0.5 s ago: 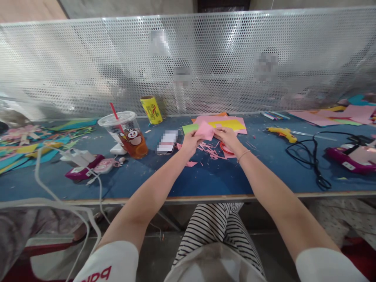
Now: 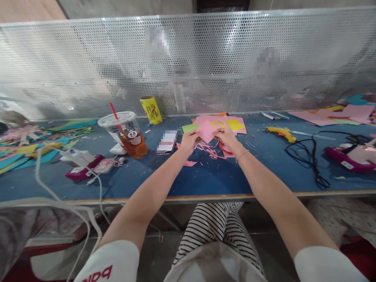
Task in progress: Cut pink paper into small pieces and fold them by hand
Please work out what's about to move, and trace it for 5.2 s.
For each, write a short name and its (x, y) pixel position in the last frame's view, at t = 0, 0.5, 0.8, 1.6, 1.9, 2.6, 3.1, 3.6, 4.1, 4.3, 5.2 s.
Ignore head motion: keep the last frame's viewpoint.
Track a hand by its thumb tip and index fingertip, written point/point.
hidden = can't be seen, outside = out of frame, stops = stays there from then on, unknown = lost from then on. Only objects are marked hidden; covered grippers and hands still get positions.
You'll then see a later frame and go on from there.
small folded pink paper: (206, 132) (206, 134) (208, 132) (199, 127) (207, 134) (208, 133) (208, 132) (208, 131) (207, 133) (207, 133) (209, 140)
left hand: (203, 132)/(201, 132) (198, 135)/(199, 132) (201, 133)/(199, 131) (191, 131)/(191, 128) (199, 135)/(198, 132) (200, 135)/(198, 132) (199, 134)/(197, 132) (199, 134)/(197, 131) (197, 133)/(196, 131) (197, 134)/(196, 131) (210, 140)/(207, 139)
right hand: (213, 134)/(213, 126) (215, 132)/(216, 129) (215, 133)/(215, 128) (225, 128)/(226, 126) (214, 133)/(213, 129) (216, 133)/(217, 128) (217, 132)/(218, 129) (216, 133)/(218, 129) (216, 133)/(217, 129) (216, 133)/(217, 129) (211, 134)/(211, 131)

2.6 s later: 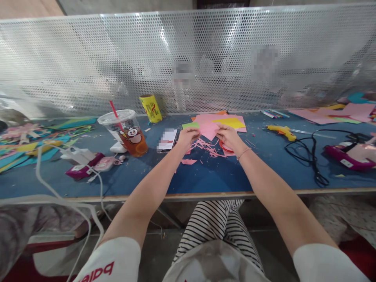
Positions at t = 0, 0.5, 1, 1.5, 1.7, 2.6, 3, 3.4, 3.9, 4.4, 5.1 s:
small folded pink paper: (209, 131) (208, 130) (208, 129) (207, 131) (207, 131) (209, 138) (211, 137) (213, 139) stops
left hand: (200, 133)/(198, 130) (199, 132)/(198, 130) (199, 132)/(197, 129) (197, 131)/(196, 129) (197, 132)/(196, 129) (210, 138)/(207, 138) (213, 140)/(208, 139) stops

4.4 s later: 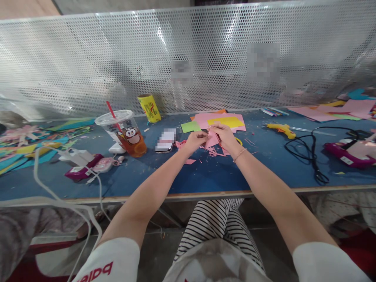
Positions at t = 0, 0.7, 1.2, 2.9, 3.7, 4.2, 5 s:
small folded pink paper: (212, 139) (212, 138) (212, 139) (213, 134) (210, 128) (207, 129) (207, 129)
left hand: (212, 138)/(209, 140) (212, 138)/(209, 140) (211, 138)/(208, 140) (213, 140)/(210, 140) (205, 129)/(201, 130) (200, 126)/(198, 127) (199, 126)/(197, 126)

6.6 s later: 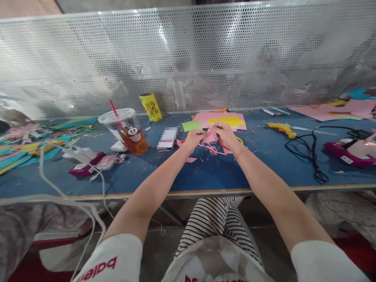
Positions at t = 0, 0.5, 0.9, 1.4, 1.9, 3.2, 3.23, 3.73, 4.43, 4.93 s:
small folded pink paper: (211, 136) (212, 136) (212, 136) (212, 135) (210, 137) (212, 133) (212, 133) (210, 135) (200, 124) (189, 121)
scissors with red and yellow handles: (223, 143) (223, 143) (223, 143) (223, 143) (223, 143) (223, 143) (223, 143) (223, 143) (224, 140) (215, 130)
left hand: (210, 134)/(207, 139) (211, 134)/(207, 140) (212, 134)/(208, 140) (213, 134)/(209, 139) (211, 134)/(207, 140) (209, 131)/(209, 132) (209, 132)/(209, 133) (207, 133)/(206, 135) (203, 131)/(201, 127) (192, 126)/(189, 125)
right hand: (210, 128)/(211, 130) (211, 127)/(212, 130) (212, 126)/(212, 130) (213, 124)/(214, 127) (208, 129)/(212, 134) (214, 125)/(217, 131) (213, 126)/(216, 132) (221, 124)/(220, 128) (226, 144)/(228, 144) (214, 134)/(219, 135)

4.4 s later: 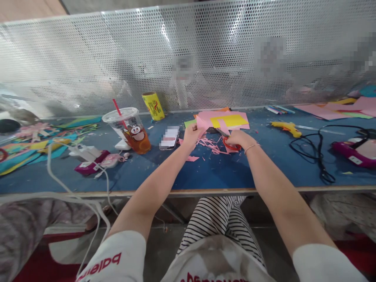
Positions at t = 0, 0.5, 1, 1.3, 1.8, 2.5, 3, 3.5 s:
small folded pink paper: (202, 123) (191, 120) (190, 117) (190, 117) (191, 117) (191, 117) (191, 117) (195, 119)
scissors with red and yellow handles: (226, 139) (218, 129) (209, 131) (207, 131) stops
left hand: (205, 130)/(204, 126) (194, 125)/(191, 124) (196, 119)/(192, 121) (196, 119)/(193, 122) (198, 119)/(193, 122) (195, 118)/(193, 122) (192, 117)/(192, 123) (196, 120)/(196, 124)
right hand: (228, 143)/(231, 143) (216, 133)/(221, 134) (208, 135)/(212, 135) (207, 135)/(210, 135) (207, 134)/(212, 137) (208, 133)/(212, 138) (207, 133)/(211, 138) (205, 130)/(210, 139)

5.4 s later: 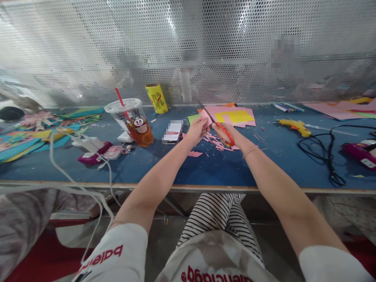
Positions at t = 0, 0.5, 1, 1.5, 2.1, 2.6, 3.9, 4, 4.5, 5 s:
small folded pink paper: (206, 117) (207, 118) (208, 117) (208, 121) (215, 120) (213, 130) (199, 110) stops
scissors with red and yellow handles: (215, 123) (218, 121) (221, 118) (222, 119) (232, 108) (230, 111) (219, 121) (218, 122) (214, 125) (214, 125)
left hand: (208, 118)/(207, 123) (210, 119)/(208, 124) (207, 119)/(208, 121) (208, 116)/(205, 119) (208, 119)/(211, 121) (216, 128)/(216, 125) (204, 116)/(201, 115) (204, 115)/(201, 116) stops

